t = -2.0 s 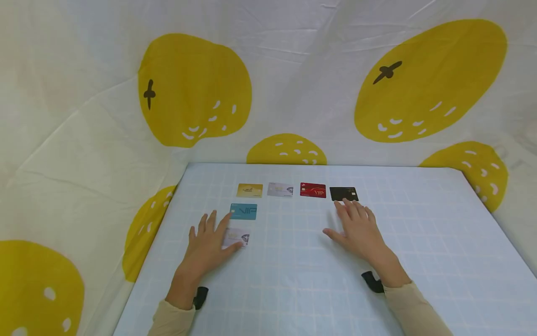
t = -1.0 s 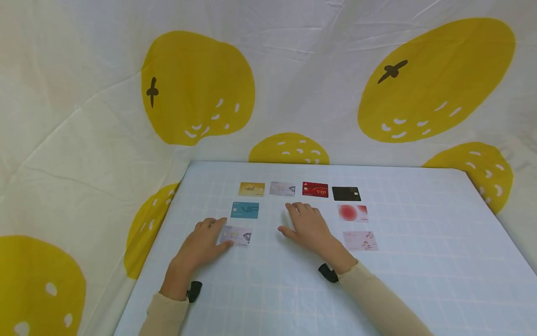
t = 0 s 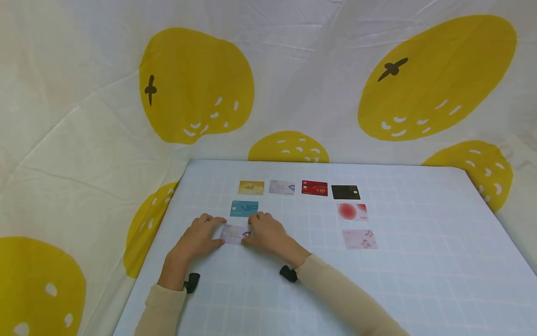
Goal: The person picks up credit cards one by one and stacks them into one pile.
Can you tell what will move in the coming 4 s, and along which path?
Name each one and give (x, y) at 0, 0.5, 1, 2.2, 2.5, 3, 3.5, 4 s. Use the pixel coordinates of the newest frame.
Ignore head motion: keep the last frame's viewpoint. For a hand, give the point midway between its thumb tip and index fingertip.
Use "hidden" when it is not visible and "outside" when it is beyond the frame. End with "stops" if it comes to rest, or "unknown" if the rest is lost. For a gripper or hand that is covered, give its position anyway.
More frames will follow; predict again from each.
pale lavender card: (236, 234) (235, 234) (235, 234) (235, 233) (241, 231) (263, 224) (285, 217) (297, 212)
left hand: (222, 234) (222, 235) (222, 235) (221, 230) (228, 228) (249, 222) (272, 214) (285, 210)
right hand: (244, 235) (245, 236) (247, 236) (246, 229) (253, 226) (275, 218) (298, 212) (310, 207)

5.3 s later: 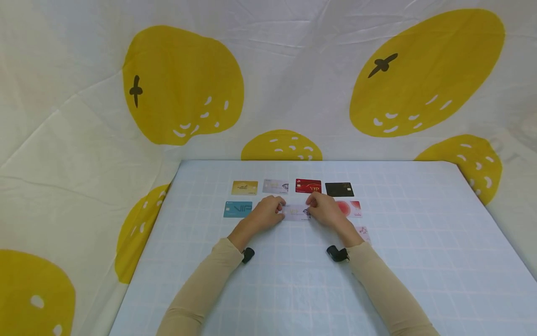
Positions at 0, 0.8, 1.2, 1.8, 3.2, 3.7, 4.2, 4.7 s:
left hand: (285, 212) (282, 214) (273, 220) (255, 225) (222, 209) stops
right hand: (307, 208) (307, 207) (306, 213) (300, 216) (249, 206) stops

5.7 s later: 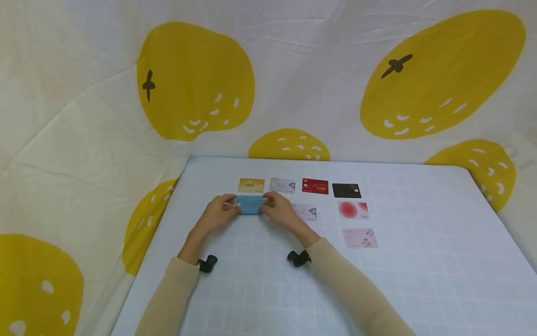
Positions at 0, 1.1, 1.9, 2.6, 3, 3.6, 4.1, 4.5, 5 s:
teal blue VIP card: (250, 204) (284, 203) (303, 209) stops
left hand: (236, 202) (271, 203) (290, 207) (291, 210) (291, 211) (291, 214) (292, 212) (291, 211) (279, 209)
right hand: (259, 203) (296, 201) (314, 205) (315, 207) (315, 208) (315, 208) (314, 205) (315, 205) (311, 202)

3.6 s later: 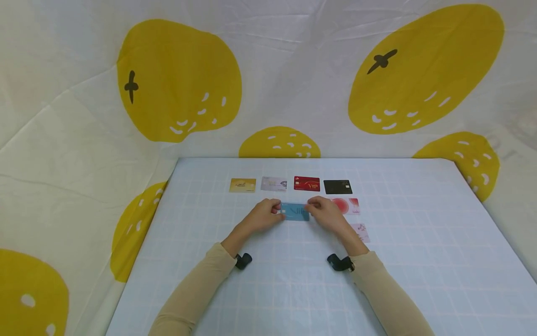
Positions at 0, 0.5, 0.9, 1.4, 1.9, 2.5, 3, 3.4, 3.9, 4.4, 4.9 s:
left hand: (283, 212) (283, 210) (283, 210) (271, 208) (242, 196) (230, 184) stops
right hand: (306, 205) (306, 203) (306, 203) (302, 200) (285, 191) (260, 182) (253, 183) stops

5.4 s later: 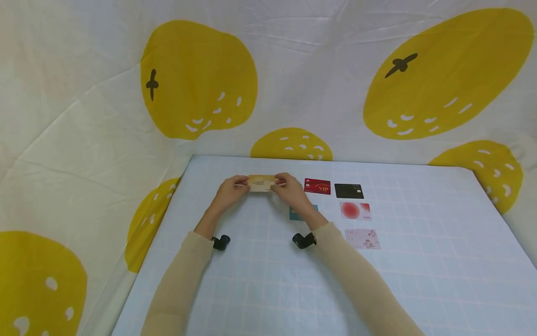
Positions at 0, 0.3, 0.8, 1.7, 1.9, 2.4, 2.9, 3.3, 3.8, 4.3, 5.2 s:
gold card: (262, 183) (269, 186) (284, 195) (303, 207) (305, 208) stops
left hand: (246, 183) (254, 187) (269, 197) (289, 207) (290, 209) (291, 211) (291, 211) (291, 211) (291, 211) (292, 211) (282, 199)
right hand: (272, 182) (280, 186) (296, 195) (316, 206) (318, 207) (319, 209) (318, 209) (318, 210) (318, 210) (318, 210) (316, 199)

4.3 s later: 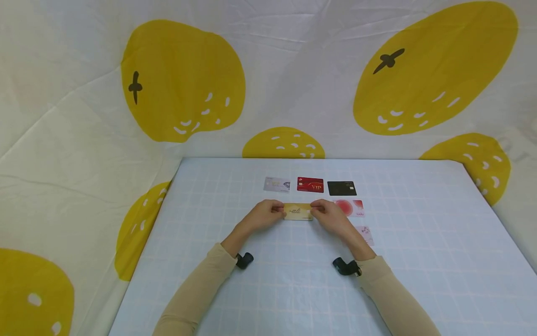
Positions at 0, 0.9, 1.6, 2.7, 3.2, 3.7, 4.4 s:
left hand: (285, 211) (274, 200) (266, 182) stops
right hand: (311, 209) (308, 198) (293, 180) (288, 185) (288, 184) (291, 183) (293, 182)

